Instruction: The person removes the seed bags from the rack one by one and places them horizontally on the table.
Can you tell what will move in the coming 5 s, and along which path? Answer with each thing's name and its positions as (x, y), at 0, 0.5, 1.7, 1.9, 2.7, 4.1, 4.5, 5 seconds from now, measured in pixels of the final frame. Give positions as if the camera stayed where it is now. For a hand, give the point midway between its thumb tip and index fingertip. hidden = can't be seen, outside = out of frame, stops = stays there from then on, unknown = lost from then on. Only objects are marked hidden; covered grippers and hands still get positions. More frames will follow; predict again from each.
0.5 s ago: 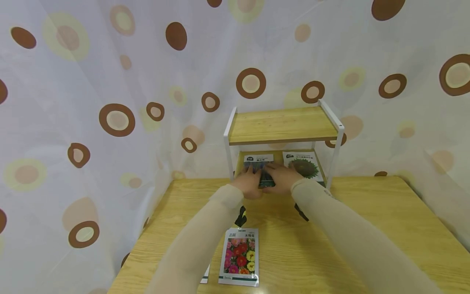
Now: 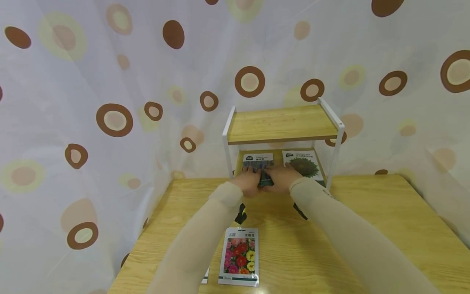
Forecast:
purple lavender seed bag: (258, 170) (258, 170) (259, 175) (259, 175) (260, 177) (262, 184) (263, 188) (263, 192)
left hand: (268, 178) (266, 178) (264, 181) (264, 182) (263, 184) (265, 192) (268, 197) (259, 192)
right hand: (266, 178) (266, 178) (269, 182) (269, 183) (272, 185) (275, 191) (276, 196) (279, 200)

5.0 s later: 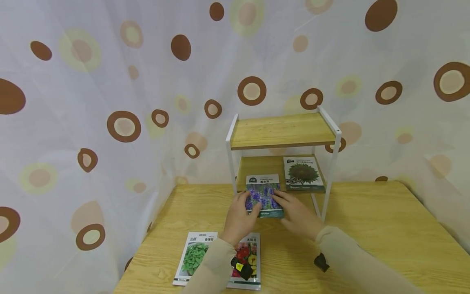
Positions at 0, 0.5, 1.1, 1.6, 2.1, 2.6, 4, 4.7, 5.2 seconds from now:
purple lavender seed bag: (264, 195) (264, 197) (268, 203) (269, 207) (272, 212) (276, 221) (289, 244) (290, 258) (290, 260)
left hand: (260, 195) (253, 195) (254, 201) (257, 204) (261, 204) (262, 208) (283, 241) (285, 254) (287, 258)
right hand: (280, 204) (281, 203) (282, 203) (281, 205) (284, 209) (289, 212) (301, 237) (301, 252) (300, 254)

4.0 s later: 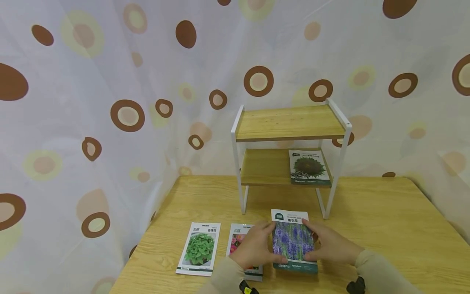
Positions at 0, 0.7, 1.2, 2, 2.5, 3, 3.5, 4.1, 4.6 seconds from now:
purple lavender seed bag: (292, 239) (293, 252) (293, 254) stops
left hand: (286, 235) (287, 248) (289, 252) (291, 253) (291, 253) (291, 252) (291, 250) (291, 226) (297, 195)
right hand: (305, 232) (304, 247) (303, 249) (305, 248) (305, 249) (305, 248) (304, 246) (310, 220) (311, 196)

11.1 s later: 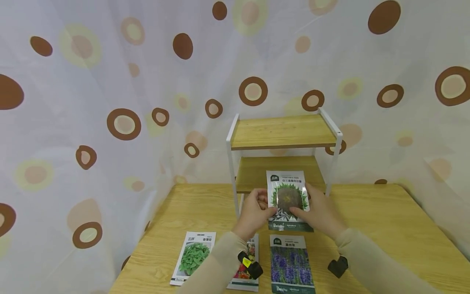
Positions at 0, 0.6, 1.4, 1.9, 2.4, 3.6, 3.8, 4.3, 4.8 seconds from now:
sunflower seed bag: (289, 200) (294, 208) (307, 222) (312, 228) (319, 233) (338, 252) (341, 255) (344, 264) hidden
left hand: (277, 197) (282, 203) (293, 215) (299, 220) (312, 234) (334, 260) (337, 263) (342, 272) unknown
right hand: (301, 192) (306, 199) (317, 211) (322, 219) (329, 223) (343, 245) (345, 247) (347, 255) unknown

